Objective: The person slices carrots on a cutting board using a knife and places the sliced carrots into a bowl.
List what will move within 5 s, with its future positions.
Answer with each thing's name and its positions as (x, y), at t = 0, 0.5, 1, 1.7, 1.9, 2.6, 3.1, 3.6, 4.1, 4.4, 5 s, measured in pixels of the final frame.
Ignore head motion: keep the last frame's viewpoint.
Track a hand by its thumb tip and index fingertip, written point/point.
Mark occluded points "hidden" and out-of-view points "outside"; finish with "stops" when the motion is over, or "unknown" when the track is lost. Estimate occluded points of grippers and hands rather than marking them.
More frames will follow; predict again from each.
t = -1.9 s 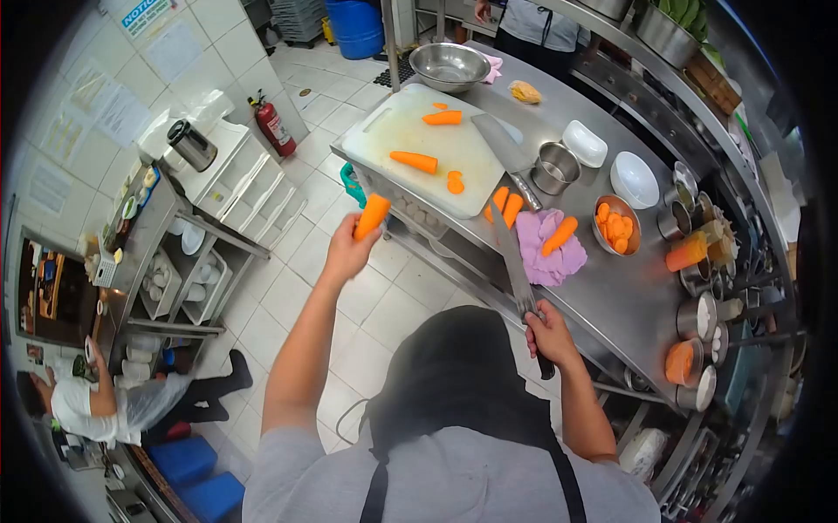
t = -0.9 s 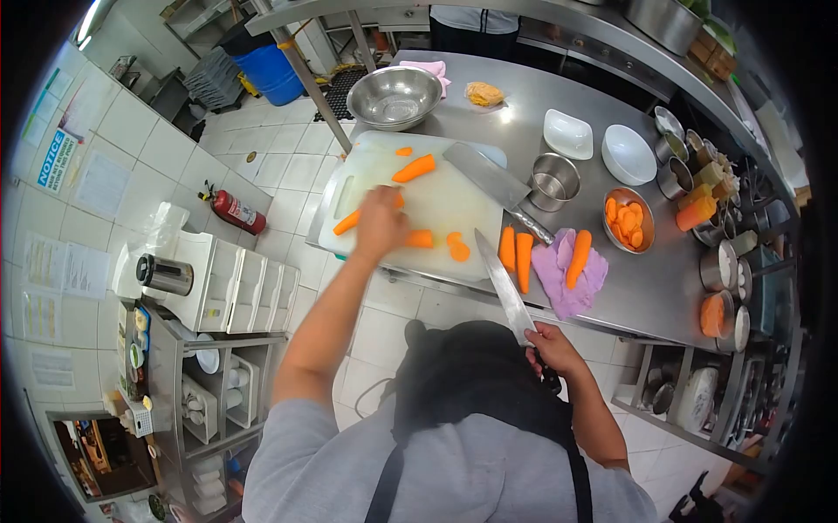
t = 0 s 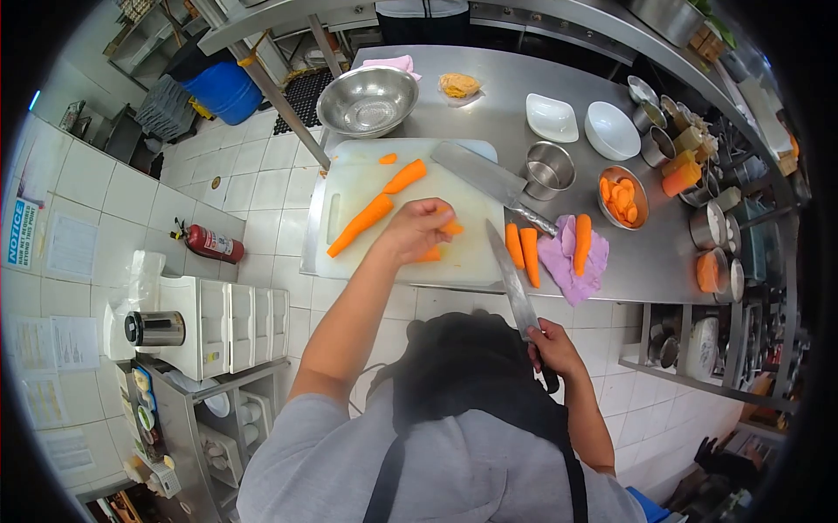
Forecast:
long peeled carrot: (361, 225) (361, 225) (361, 225) (361, 225) (361, 225) (361, 225) (361, 225) (366, 218) (403, 221) (471, 267) (450, 247)
few carrot end scraps: (450, 228) (371, 151) (383, 159) (388, 158) (387, 158) (298, 182) hidden hidden hidden hidden hidden
left hand: (448, 206)/(451, 214) (374, 141)/(367, 140) (356, 147)/(343, 156) (383, 161)/(392, 147) (382, 163)/(383, 152) (296, 174)/(293, 180) (290, 175)/(284, 184) (365, 223)/(353, 211) (391, 224)/(415, 222) (476, 260)/(479, 261) (443, 260)/(443, 237)
right hand: (529, 330)/(528, 339) (517, 338)/(515, 347) (519, 341)/(517, 352) (522, 329)/(524, 337) (519, 333)/(519, 342) (516, 331)/(518, 338) (507, 332)/(510, 342) (510, 333)/(515, 343) (523, 321)/(529, 328) (529, 321)/(535, 331) (533, 323)/(539, 329)

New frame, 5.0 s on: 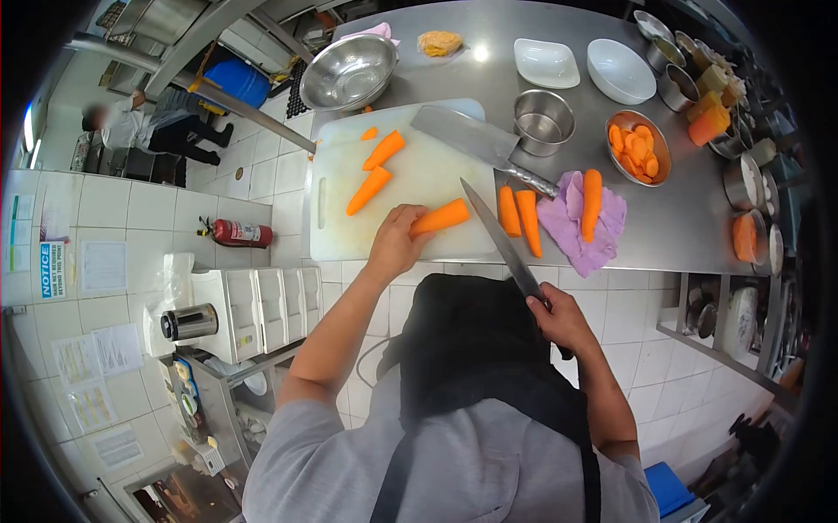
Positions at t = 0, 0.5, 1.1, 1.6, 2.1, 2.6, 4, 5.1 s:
long knife with black handle: (513, 261) (492, 254) (482, 266) (479, 267) (471, 239) (477, 259) (470, 236) (468, 240)
long peeled carrot: (435, 220) (451, 216) stops
left hand: (428, 234)/(424, 210) (443, 212)/(443, 205) (452, 214)/(449, 213) stops
right hand: (530, 299)/(539, 305) (504, 309)/(512, 301) (500, 330)/(508, 318) (504, 336)/(512, 321) (498, 296)/(501, 290) (507, 322)/(511, 318) (501, 293)/(504, 291) (497, 295)/(500, 294)

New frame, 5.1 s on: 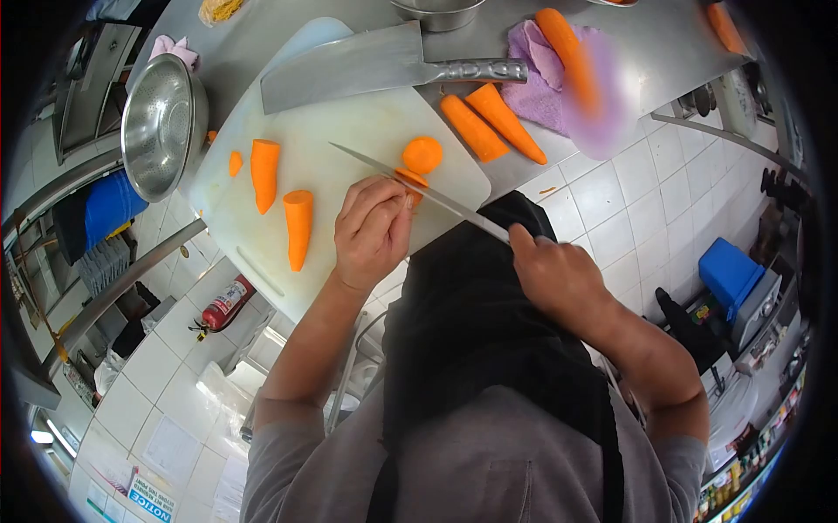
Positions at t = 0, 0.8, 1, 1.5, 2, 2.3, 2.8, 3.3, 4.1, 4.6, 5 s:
long knife with black handle: (445, 203) (439, 198) (435, 197) (429, 192) (458, 219) (438, 201) (427, 192) (441, 206) (428, 196) (420, 193) (459, 226)
long peeled carrot: (410, 186) (409, 191) (409, 193) (409, 192) (407, 193) (408, 198) (406, 195) (407, 195) (404, 202) stops
left hand: (408, 195)/(403, 201) (407, 199)/(402, 203) (407, 199)/(401, 201) (405, 200)/(400, 204) (404, 202)/(400, 205) (404, 202)/(399, 206) (405, 205)/(400, 208) (402, 205)/(399, 207) (400, 210)/(397, 214) stops
right hand: (525, 251)/(529, 250) (517, 242)/(519, 244) (519, 242)/(521, 241) (508, 238)/(511, 239) (537, 271)/(543, 272) (521, 248)/(526, 247) (511, 240)/(511, 237) (523, 255)/(524, 256) (505, 245)/(510, 240) (500, 237)/(503, 234) (542, 282)/(548, 281)

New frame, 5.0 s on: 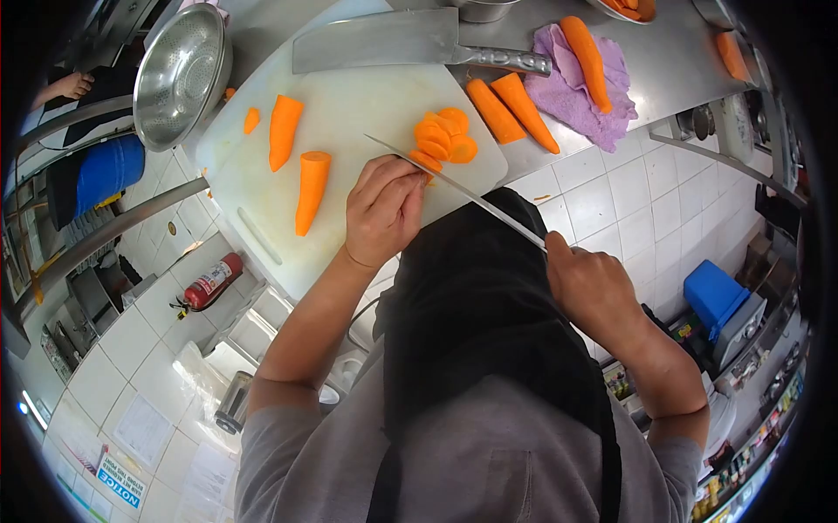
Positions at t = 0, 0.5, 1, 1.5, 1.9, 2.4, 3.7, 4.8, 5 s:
long knife with black handle: (477, 200) (466, 195) (448, 179) (436, 168) (457, 189) (470, 205) (445, 195) (428, 180) (437, 181)
long peeled carrot: (424, 166) (423, 167) (424, 172) (421, 172) (421, 171) (420, 171) (419, 180) stops
left hand: (419, 179)/(419, 176) (418, 180)/(418, 177) (418, 177)/(418, 176) (417, 182)/(415, 183) (416, 183)/(415, 182) (413, 184)/(412, 181) (411, 192)/(408, 193) stops
right hand: (554, 260)/(559, 259) (549, 256)/(553, 254) (524, 230)/(528, 226) (510, 221)/(513, 219) (531, 242)/(534, 242) (545, 262)/(550, 261) (522, 251)/(527, 246) (497, 229)/(499, 220) (504, 228)/(507, 215)

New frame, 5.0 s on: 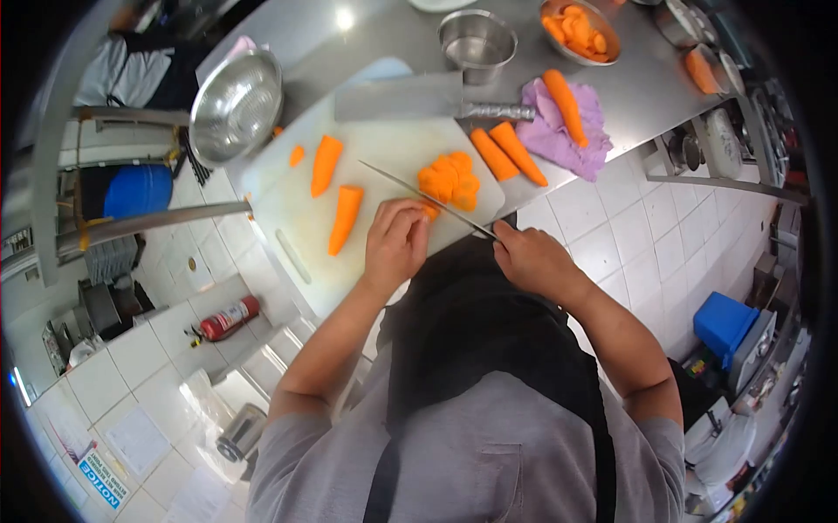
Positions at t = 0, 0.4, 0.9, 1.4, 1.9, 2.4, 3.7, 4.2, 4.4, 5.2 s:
long knife with black handle: (448, 209) (526, 228) (493, 245) (475, 242) (598, 163) (673, 130) (615, 167) (530, 188) (569, 199) (676, 179)
long peeled carrot: (428, 211) (398, 200) (370, 217) stops
pile of round carrot slices: (449, 180) (449, 180) (462, 177) (426, 158) (513, 83) (600, 24) (579, 35) stops
left hand: (424, 220)/(421, 214) (408, 215)/(400, 177) (486, 191)/(470, 149) (457, 171)/(443, 149) (552, 83)/(535, 66) (608, 22)/(597, 10) (445, 98)/(439, 97) (402, 167)/(399, 163) (481, 102)/(473, 92) (576, 4)/(570, 2)
right hand: (503, 245)/(505, 235) (537, 273)/(541, 275) (488, 278)/(492, 291) (483, 269)/(485, 277) (615, 202)/(611, 201) (677, 160)/(673, 169) (632, 202)/(628, 205) (555, 231)/(557, 228) (583, 245)/(585, 246) (683, 217)/(682, 224)

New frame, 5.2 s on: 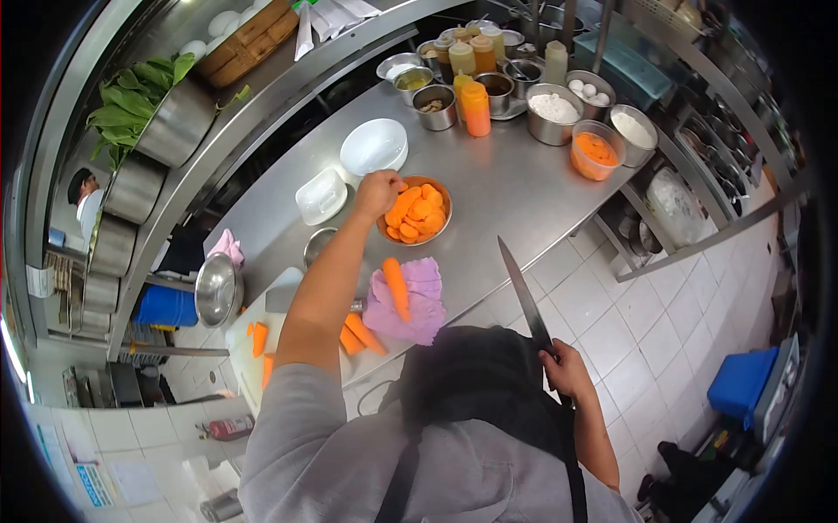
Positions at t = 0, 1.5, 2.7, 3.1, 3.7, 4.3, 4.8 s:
long knife with black handle: (533, 314) (340, 400) (356, 397) (362, 379) (345, 353) (346, 347) (383, 323)
long peeled carrot: (280, 373) (280, 373) (280, 373) (280, 373) (281, 369) (302, 360) (333, 313)
tapered peeled carrot piece: (267, 370) (267, 370) (267, 370) (267, 370) (268, 370) (291, 352) (323, 303)
left hand: (401, 184)/(399, 183) outside (250, 394)/(244, 388) (253, 393)/(247, 389) (275, 378)/(253, 369) (300, 367)/(279, 343) (333, 317)/(315, 296)
right hand: (541, 352)/(548, 357) (365, 425)/(375, 428) (379, 423)/(391, 418) (391, 406)/(399, 400) (379, 366)/(387, 362) (374, 366)/(384, 361) (395, 365)/(404, 370)

